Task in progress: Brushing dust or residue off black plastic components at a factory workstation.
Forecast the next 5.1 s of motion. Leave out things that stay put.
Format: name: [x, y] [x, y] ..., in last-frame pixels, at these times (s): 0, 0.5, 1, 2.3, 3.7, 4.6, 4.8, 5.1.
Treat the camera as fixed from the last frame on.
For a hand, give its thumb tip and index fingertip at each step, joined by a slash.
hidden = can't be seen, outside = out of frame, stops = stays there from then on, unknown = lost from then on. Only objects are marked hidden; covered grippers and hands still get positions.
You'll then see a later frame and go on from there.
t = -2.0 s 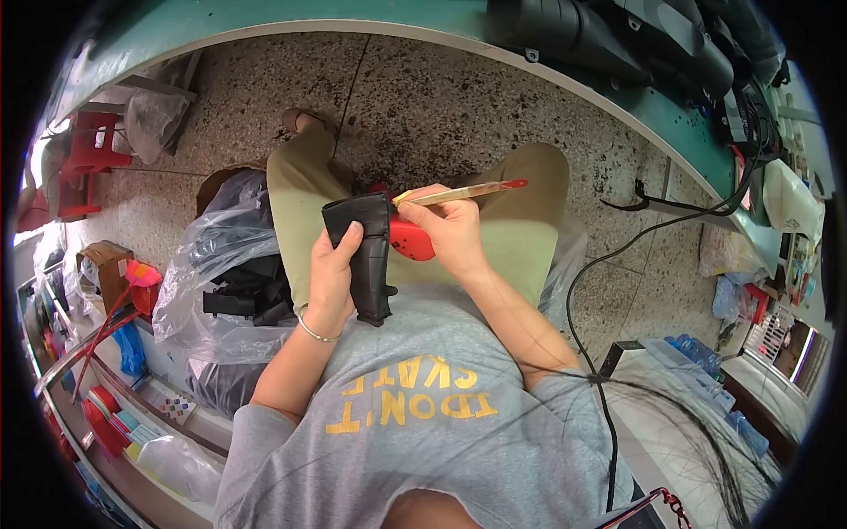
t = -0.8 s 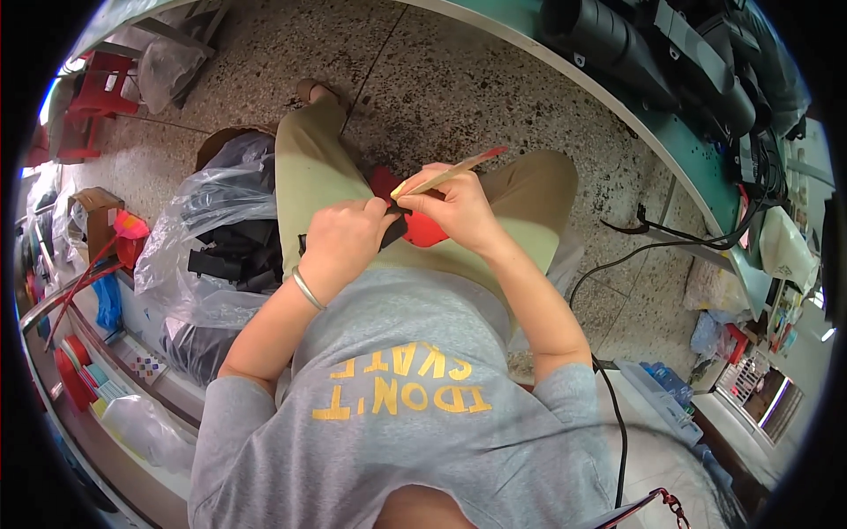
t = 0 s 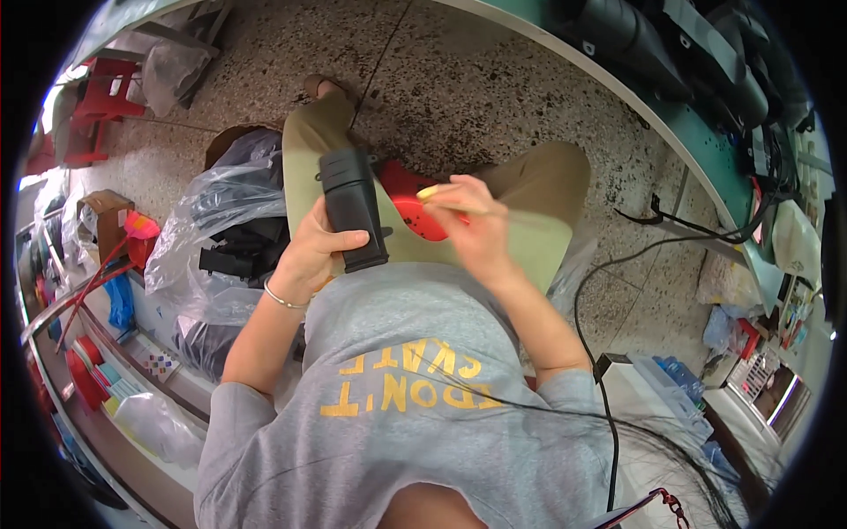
thin brush tool with red tip: [479, 212] [477, 198] [496, 213] [441, 202] [724, 220] [495, 179] [488, 176] [511, 157]
black plastic duct part: [353, 209] [363, 203] [358, 196] [392, 234] hidden hidden hidden hidden
black plastic duct part: [708, 53] [708, 53] [708, 53] [708, 53] [595, 23] [383, 230] [385, 228] [372, 220]
left hand: [371, 242]/[366, 192] [386, 231]/[372, 188] [379, 219]/[368, 180] [391, 227]/[363, 183] [304, 176]/[282, 140] [382, 194]/[388, 184] [385, 195]/[391, 185] [367, 180]/[376, 178]
right hand: [434, 205]/[434, 197] [419, 214]/[416, 214] [442, 192]/[443, 188] [394, 208]/[394, 200] [637, 138]/[651, 135] [426, 186]/[424, 176] [418, 187]/[418, 179] [471, 143]/[475, 138]

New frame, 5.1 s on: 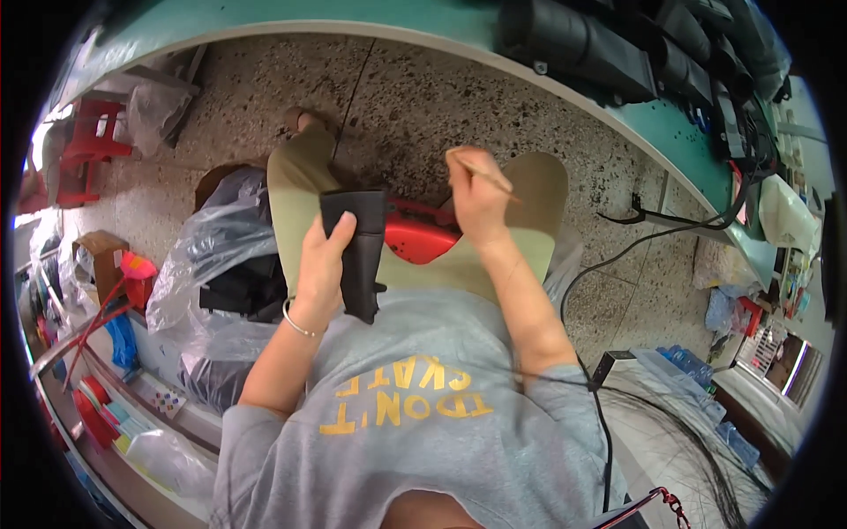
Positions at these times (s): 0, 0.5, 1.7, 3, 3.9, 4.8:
thin brush tool with red tip: [486, 176] [467, 216] [436, 223] [453, 229] [467, 227] [538, 200]
black plastic duct part: [359, 251] [365, 260] [382, 263] [346, 239] [385, 263] [384, 219]
left hand: [349, 213]/[359, 211] [364, 226]/[368, 217] [383, 243]/[365, 249] [370, 269]/[353, 226] [373, 262]/[343, 224] [363, 245]/[332, 233]
right hand: [446, 166]/[448, 161] [408, 225]/[408, 218] [398, 228]/[397, 224] [401, 250]/[400, 242] [401, 225]/[403, 216] [457, 198]/[458, 197]

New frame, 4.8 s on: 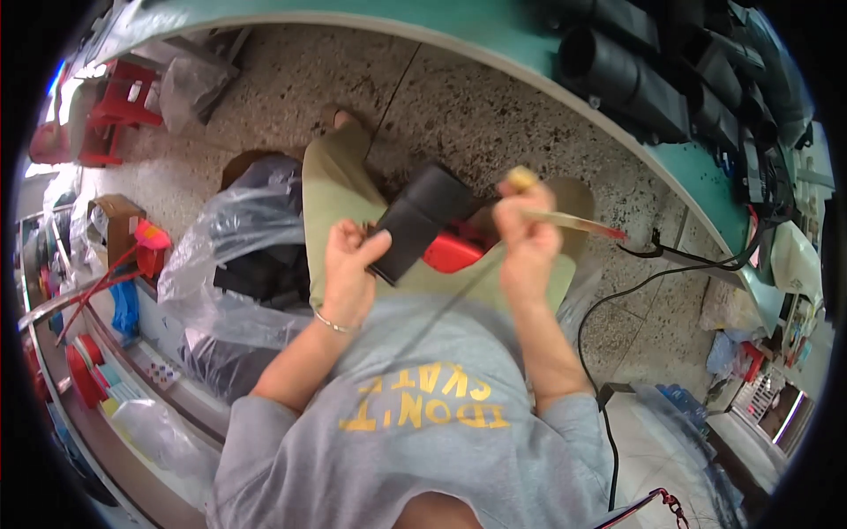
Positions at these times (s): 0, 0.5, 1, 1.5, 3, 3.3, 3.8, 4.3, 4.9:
thin brush tool with red tip: [569, 222] [541, 236] [484, 234] [617, 258] [503, 238] [504, 206] [539, 191] [499, 215] [501, 202]
black plastic duct part: [417, 222] [408, 282] [413, 287] [322, 266] hidden hidden hidden hidden hidden
black plastic duct part: [622, 79] [622, 79] [622, 79] [622, 79] [391, 248] [398, 251] [389, 249] [400, 256] [390, 257]
left hand: [395, 244]/[365, 228] [401, 239]/[398, 214] [415, 253]/[414, 232] [311, 240]/[310, 223] [383, 217]/[390, 213] [389, 220]/[394, 214] [378, 211]/[388, 207] [387, 219]/[391, 211] [382, 216]/[381, 226]
right hand: [494, 211]/[494, 210] [461, 229]/[466, 225] [455, 205]/[456, 203] [567, 192]/[572, 189] [449, 214]/[453, 206] [441, 215]/[441, 205] [485, 179]/[486, 177] [440, 221]/[438, 214] [471, 190]/[472, 186]

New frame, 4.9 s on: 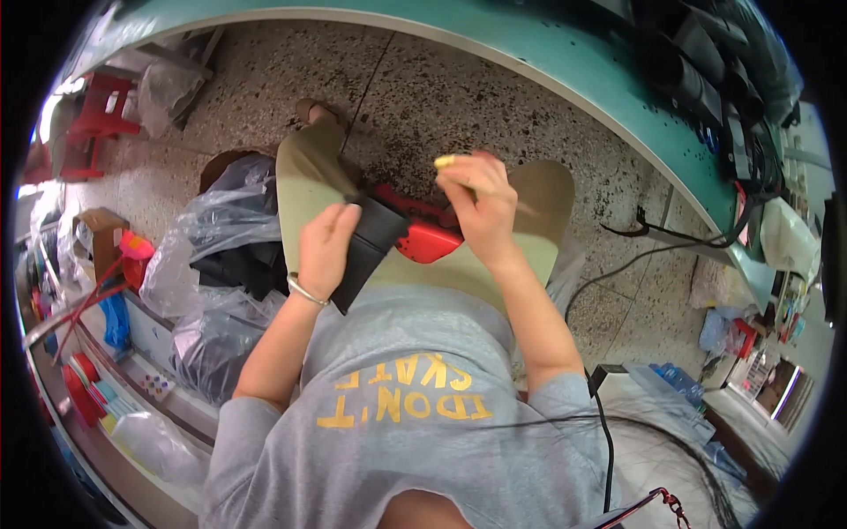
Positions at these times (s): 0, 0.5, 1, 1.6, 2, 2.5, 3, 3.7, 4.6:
thin brush tool with red tip: [476, 189] [453, 190] [524, 185] [466, 218] [468, 191] [476, 245] [426, 232] [436, 197] [446, 202]
black plastic duct part: [364, 251] [386, 246] [365, 271] [356, 228] [360, 225] [389, 226] [382, 249] [387, 260] [392, 263]
left hand: [356, 210]/[357, 220] [392, 239]/[379, 235] [367, 279]/[368, 236] [379, 265]/[366, 220] [379, 261]/[377, 220] [377, 256]/[362, 213] [377, 251]/[351, 211] [387, 253]/[363, 214] [388, 259]/[368, 221]
right hand: [444, 178]/[446, 175] [409, 224]/[406, 218] [461, 185]/[462, 182] [411, 235]/[408, 231] [435, 201]/[437, 203] [432, 224]/[439, 218] [408, 222]/[406, 216] [384, 231]/[383, 228] [393, 230]/[391, 232]

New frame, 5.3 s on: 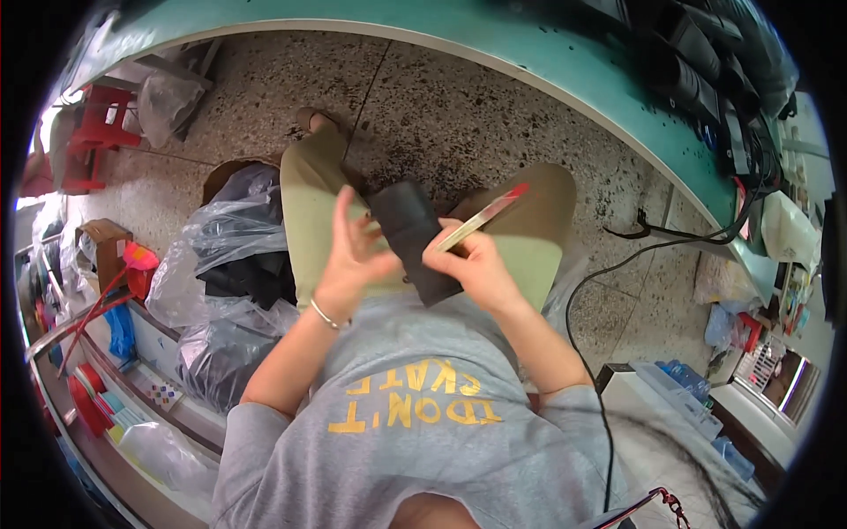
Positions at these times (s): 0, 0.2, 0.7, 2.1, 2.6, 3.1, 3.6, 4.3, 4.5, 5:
thin brush tool with red tip: [482, 218] [493, 216] [474, 200] [458, 205] [468, 221] [420, 207] [433, 238] [434, 232] [421, 242] [412, 245]
black plastic duct part: [417, 242] [405, 277] [409, 283] [395, 277] [392, 266] [395, 267] [405, 288] [409, 291] [406, 298] [406, 300]
left hand: [396, 253]/[352, 191] [395, 239]/[389, 214] [395, 247]/[385, 230] [378, 252]/[368, 237] [372, 248]/[360, 231] [375, 245]/[366, 232] [367, 255]/[365, 241] [351, 229]/[349, 233] [367, 275]/[366, 261] [360, 287]/[358, 279]
right hand: [429, 260]/[430, 257] [438, 255]/[436, 252] [411, 230]/[410, 230] [395, 229]/[394, 225] [400, 225]/[401, 220] [409, 206]/[411, 205] [415, 295]/[419, 288] [418, 291]/[419, 283] [415, 300]/[415, 288] [411, 301]/[416, 287]

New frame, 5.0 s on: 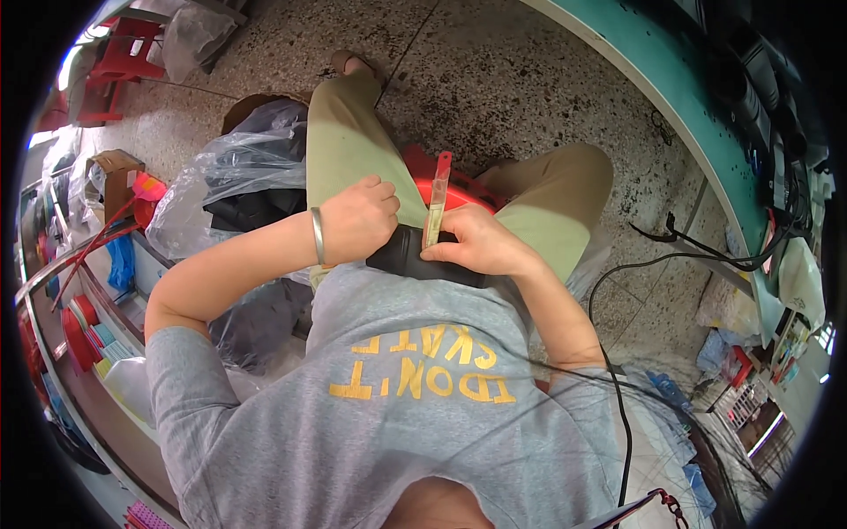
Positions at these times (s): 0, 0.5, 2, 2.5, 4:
thin brush tool with red tip: [437, 200] [457, 195] [740, 75] [588, 213] [547, 173]
black plastic duct part: hidden hidden outside [434, 159] [399, 199]
left hand: [374, 237]/[373, 228] [361, 131]/[352, 135] [325, 175]/[328, 144] [415, 140]/[438, 128] [399, 169]/[406, 161]
right hand: [427, 258]/[433, 244] [434, 257]/[437, 249] [668, 23]/[665, 20] [530, 186]/[529, 175] [488, 151]/[493, 146]

